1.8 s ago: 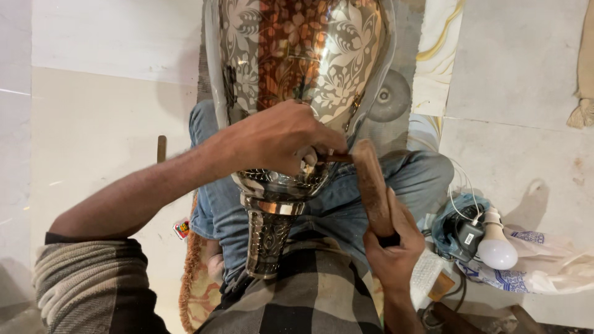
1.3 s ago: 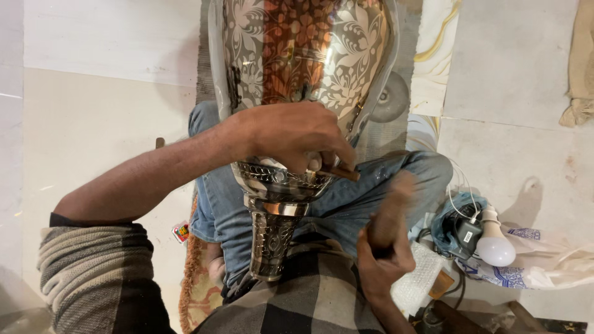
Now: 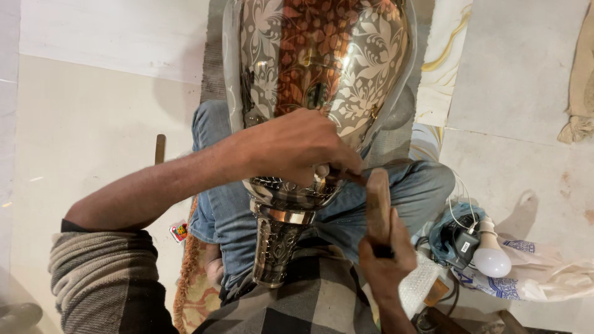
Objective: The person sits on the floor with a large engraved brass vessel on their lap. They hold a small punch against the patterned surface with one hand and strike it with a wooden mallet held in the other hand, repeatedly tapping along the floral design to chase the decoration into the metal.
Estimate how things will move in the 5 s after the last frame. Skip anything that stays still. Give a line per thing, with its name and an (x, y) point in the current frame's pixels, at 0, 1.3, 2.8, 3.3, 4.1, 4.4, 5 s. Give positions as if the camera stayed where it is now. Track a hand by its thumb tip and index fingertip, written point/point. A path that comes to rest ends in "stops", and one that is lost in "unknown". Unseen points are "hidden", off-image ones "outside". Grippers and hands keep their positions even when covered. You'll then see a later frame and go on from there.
wooden stick mallet: (379, 215) (355, 118) (389, 191) (373, 207) (418, 216) (396, 220) (411, 213)
small metal punch: (347, 175) (285, 150) (328, 148) (347, 159) (353, 175) (351, 178) (289, 104)
left hand: (321, 163)/(359, 173) (278, 158)/(272, 137) (306, 151)/(341, 139) (308, 157)/(353, 145) (320, 168)/(363, 166) (319, 181)/(363, 172) (300, 118)/(292, 89)
right hand: (370, 234)/(388, 214) (396, 150)/(349, 100) (393, 225)/(405, 184) (356, 230)/(374, 197) (386, 231)/(406, 214) (383, 235)/(398, 219) (381, 242)/(386, 211)

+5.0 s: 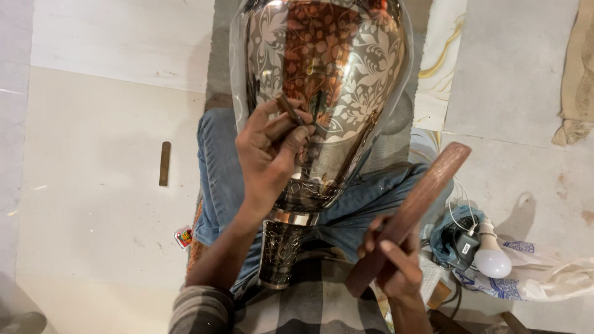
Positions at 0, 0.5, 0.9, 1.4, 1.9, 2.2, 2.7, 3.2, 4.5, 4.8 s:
wooden stick mallet: (409, 216) (368, 139) (368, 90) (394, 145) (397, 204) (417, 182) (355, 65) (366, 101) (386, 113) (365, 98)
small metal punch: (292, 112) (289, 127) (295, 125) (328, 128) (345, 152) (343, 143) (296, 125) (293, 133) (303, 139) (316, 134)
left hand: (302, 125)/(295, 99) (282, 138)/(280, 111) (281, 138)/(289, 108) (305, 137)/(336, 119) (320, 143)/(358, 145) (308, 138)/(351, 135) (285, 127)/(291, 110) (279, 140)/(281, 112) (293, 140)/(302, 126) (297, 143)/(317, 127)
right hand: (381, 244)/(385, 215) (384, 180)/(387, 124) (411, 126)/(355, 77) (418, 188)/(427, 131) (370, 237)/(392, 208) (407, 208)/(421, 174) (396, 124)/(359, 22) (383, 123)/(318, 86) (412, 141)/(352, 99) (399, 148)/(388, 77)

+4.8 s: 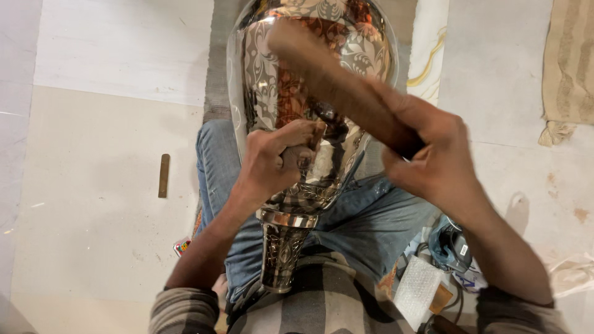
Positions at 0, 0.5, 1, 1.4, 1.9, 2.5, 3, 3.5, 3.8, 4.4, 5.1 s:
wooden stick mallet: (357, 100) (402, 191) (428, 160) (417, 157) (373, 193) (416, 171) (424, 137) (410, 130) (330, 80) (339, 103) (391, 192)
small metal punch: (314, 137) (336, 155) (326, 146) (326, 144) (329, 142) (332, 141) (322, 137) (299, 134) (283, 143) (286, 141) (306, 128)
left hand: (296, 147)/(314, 130) (307, 150)/(344, 148) (298, 150)/(333, 138) (295, 150)/(325, 139) (294, 141)/(330, 131) (300, 143)/(335, 133) (291, 135)/(319, 130) (285, 141)/(299, 122) (270, 150)/(276, 126) (278, 154)/(281, 130) (303, 132)/(309, 110)
right hand: (391, 144)/(377, 81) (392, 218)/(418, 185) (402, 197)/(419, 166) (411, 193)/(431, 145) (369, 226)/(381, 186) (405, 202)/(418, 165) (414, 185)/(404, 135) (420, 149)/(380, 108) (363, 126)/(320, 35) (377, 129)/(319, 85) (374, 192)/(385, 178)

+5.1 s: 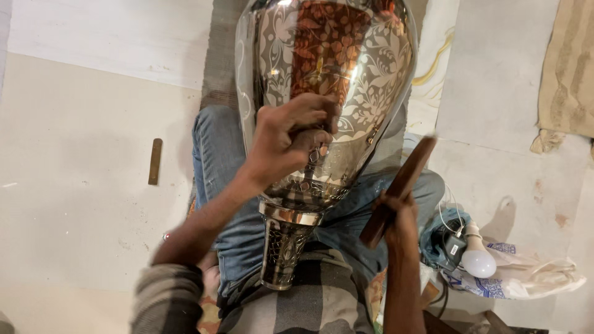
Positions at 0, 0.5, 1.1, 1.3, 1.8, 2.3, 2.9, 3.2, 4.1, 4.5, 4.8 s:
wooden stick mallet: (399, 190) (429, 188) (405, 169) (400, 170) (419, 218) (360, 226) (356, 223) (389, 236) (392, 237) (377, 221) (372, 205)
small metal punch: (329, 121) (348, 136) (353, 142) (351, 146) (345, 169) (324, 187) (324, 185) (326, 181) (345, 173) (341, 174) (344, 171)
left hand: (323, 124)/(335, 101) (315, 132)/(354, 125) (318, 135)/(359, 131) (324, 145)/(360, 136) (331, 156)/(350, 167) (303, 164)/(308, 179) (313, 162)/(314, 177) (312, 156)/(321, 175) (328, 158)/(343, 172) (326, 153)/(337, 173) (329, 145)/(339, 163)
right hand: (382, 190)/(393, 176) (388, 220)/(401, 201) (387, 190)/(397, 176) (383, 196)/(394, 183) (358, 220)/(370, 212) (347, 216)/(355, 222) (346, 211)/(354, 215) (344, 207)/(353, 214) (351, 209)/(359, 214) (354, 197)/(359, 204) (354, 202)/(362, 201)

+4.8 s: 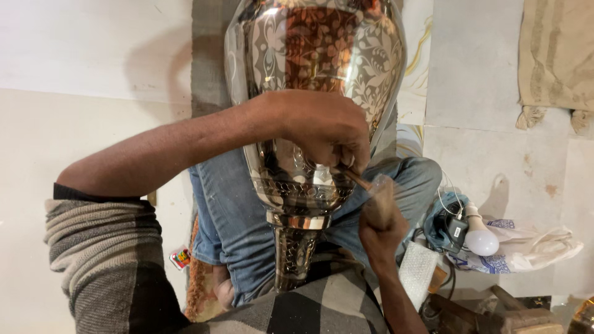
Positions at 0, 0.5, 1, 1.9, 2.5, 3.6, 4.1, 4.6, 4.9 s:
wooden stick mallet: (381, 206) (429, 205) (410, 124) (425, 120) (388, 180) (404, 150) (472, 117) (419, 177) (395, 203)
small metal punch: (355, 178) (356, 160) (348, 129) (345, 133) (360, 129) (372, 146) (365, 137) (370, 155) (369, 176)
left hand: (337, 154)/(349, 171) (333, 143)/(356, 152) (315, 136)/(342, 121) (308, 141)/(339, 125) (343, 139)/(362, 129) (335, 144)/(372, 136) (333, 149)/(363, 133) (343, 151)/(372, 151) (350, 161)/(370, 173)
right hand: (363, 205)/(370, 203) (369, 207)/(379, 205) (419, 164)/(422, 149) (413, 169)/(417, 156) (362, 204)/(371, 195) (401, 183)/(407, 173) (421, 165)/(434, 168) (390, 199)/(397, 193) (370, 209)/(382, 206)

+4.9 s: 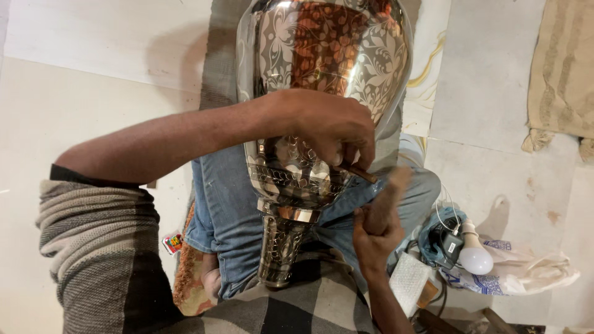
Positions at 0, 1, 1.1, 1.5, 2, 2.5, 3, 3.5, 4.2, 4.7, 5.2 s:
wooden stick mallet: (383, 206) (370, 217) (372, 223) (375, 215) (391, 225) (394, 248) (375, 235) (394, 201) (394, 174) (395, 162) (370, 136)
small metal punch: (357, 173) (342, 184) (346, 183) (361, 176) (358, 182) (349, 186) (347, 184) (364, 166) (362, 140) (334, 111) (310, 130)
left hand: (340, 156)/(358, 170) (331, 164)/(339, 182) (331, 167)/(339, 179) (339, 160)/(362, 173) (339, 162)/(349, 180) (336, 159)/(345, 185) (331, 166)/(337, 176) (340, 143)/(360, 158) (324, 132)/(361, 133) (323, 115)/(342, 106) (308, 137)/(305, 117)
right hand: (359, 209)/(370, 208) (364, 204)/(371, 211) (362, 205)/(367, 210) (344, 213)/(350, 214) (363, 200)/(369, 207) (363, 197)/(366, 203) (357, 195)/(366, 201) (358, 201)/(368, 205) (387, 194)/(395, 186) (387, 196)/(395, 187) (378, 173)/(383, 151)

